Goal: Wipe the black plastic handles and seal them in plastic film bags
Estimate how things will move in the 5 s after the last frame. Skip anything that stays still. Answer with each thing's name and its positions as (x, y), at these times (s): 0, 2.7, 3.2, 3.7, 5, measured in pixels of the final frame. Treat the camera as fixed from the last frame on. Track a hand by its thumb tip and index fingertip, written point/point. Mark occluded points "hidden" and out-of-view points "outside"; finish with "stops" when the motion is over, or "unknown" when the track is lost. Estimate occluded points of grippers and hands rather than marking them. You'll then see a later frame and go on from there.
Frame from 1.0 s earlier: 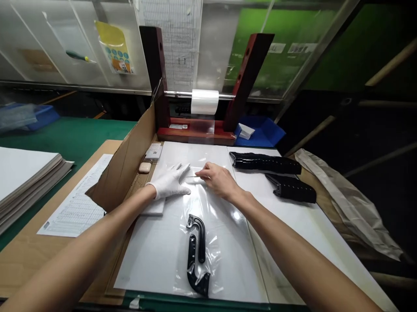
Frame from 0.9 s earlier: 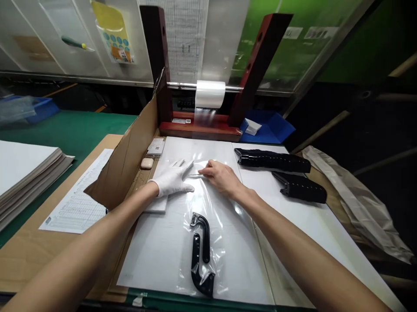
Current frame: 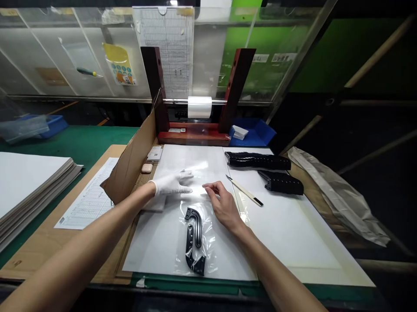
black handles wrapped in clear film: (195, 240) outside hidden hidden hidden
curved black plastic handle: hidden hidden hidden (302, 190) (148, 275)
left hand: (193, 185)/(193, 177) outside unknown

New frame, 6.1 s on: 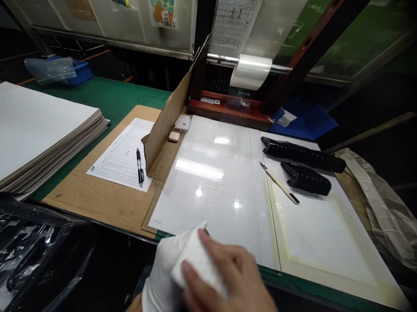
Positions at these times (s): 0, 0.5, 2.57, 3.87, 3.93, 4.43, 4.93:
white sponge block: (199, 264) (184, 275) (195, 240) (217, 256) (214, 255) (220, 224) (218, 223)
curved black plastic handle: (193, 235) (194, 239) hidden hidden (197, 261) (193, 242) (192, 247)
right hand: (207, 262)/(196, 242) (198, 264)/(190, 241) (205, 252)/(189, 237) (223, 265)/(209, 244) (225, 263)/(210, 243) (214, 249)/(208, 225) (218, 243)/(206, 223)

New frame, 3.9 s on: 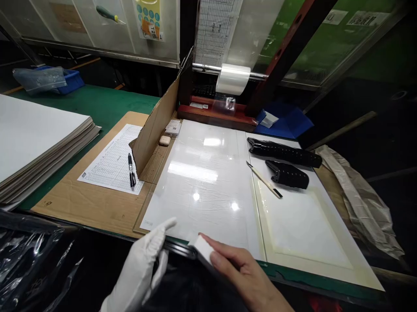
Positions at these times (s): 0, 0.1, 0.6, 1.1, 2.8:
white sponge block: (205, 250) (201, 249) (209, 221) (210, 223) (181, 241)
curved black plastic handle: hidden (183, 254) (181, 238) (181, 243) (162, 259)
right hand: (206, 256)/(196, 238) (208, 253)/(196, 237) (200, 243)/(193, 220) (205, 238)/(193, 220) (184, 253)/(167, 240)

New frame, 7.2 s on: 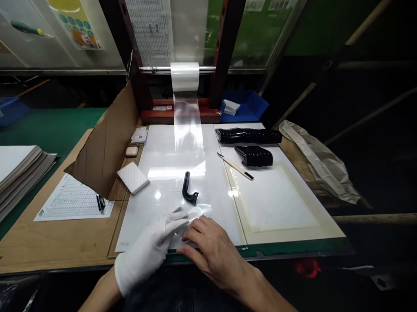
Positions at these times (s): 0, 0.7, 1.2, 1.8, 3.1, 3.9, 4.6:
white sponge block: (133, 178) (133, 178) (133, 178) (133, 178) (127, 184) (182, 245) (168, 270)
curved black plastic handle: hidden hidden hidden (245, 155) (112, 247) (142, 258) (163, 266)
left hand: (179, 228)/(192, 217) (177, 201)/(180, 207) (182, 172)/(177, 179) (259, 158)/(252, 161) (119, 241)/(121, 227) unknown
right hand: (179, 252)/(184, 245) (196, 199)/(199, 180) (201, 175)/(203, 169) (249, 207)/(246, 206) (121, 190)/(121, 174) (176, 265)/(158, 250) (169, 270)/(152, 262)

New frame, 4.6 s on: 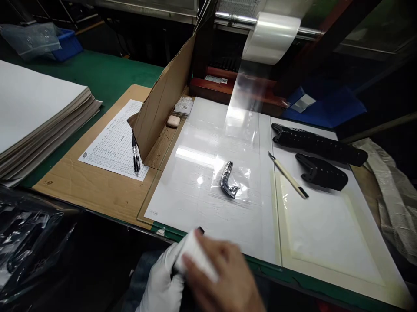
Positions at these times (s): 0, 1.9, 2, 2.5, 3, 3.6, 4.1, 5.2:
white sponge block: (195, 257) (206, 228) (206, 229) (219, 252) (207, 248) (218, 224) (221, 221) (204, 245)
curved black plastic handle: (189, 250) (189, 247) (188, 249) (207, 266) (202, 270) (195, 249) (196, 247) (185, 263)
left hand: (188, 260)/(190, 237) (198, 235)/(199, 226) (195, 232)/(199, 228) (194, 237)/(207, 231) (200, 237)/(200, 224) (191, 231)/(197, 234) (193, 244)/(195, 237) (208, 251)/(204, 244)
right hand: (203, 262)/(189, 249) (210, 240)/(202, 221) (212, 241)/(205, 220) (233, 256)/(214, 236) (229, 264)/(214, 238) (226, 251)/(212, 231) (225, 249)/(210, 228) (210, 275)/(198, 257)

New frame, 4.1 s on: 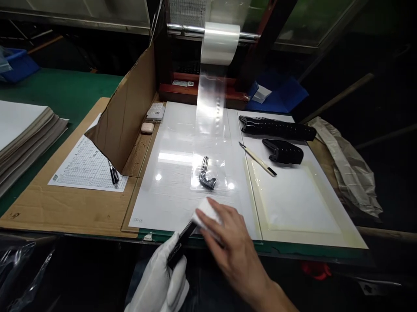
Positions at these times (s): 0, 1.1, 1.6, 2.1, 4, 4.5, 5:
white sponge block: (207, 214) (191, 240) (195, 219) (183, 216) (165, 160) stops
curved black plastic handle: (182, 244) (172, 261) (165, 245) (162, 251) hidden outside (244, 173)
red air blow gun: (316, 270) (316, 270) hidden hidden (373, 296) (387, 308) hidden
left hand: (178, 241)/(180, 234) (192, 244)/(190, 239) (182, 237)/(187, 226) (174, 239)/(176, 224) unknown
right hand: (206, 237)/(189, 221) (191, 263)/(177, 249) (187, 245)/(168, 233) (178, 240)/(162, 224) (317, 244)/(312, 238) (306, 272)/(303, 262) (260, 174)/(255, 165)

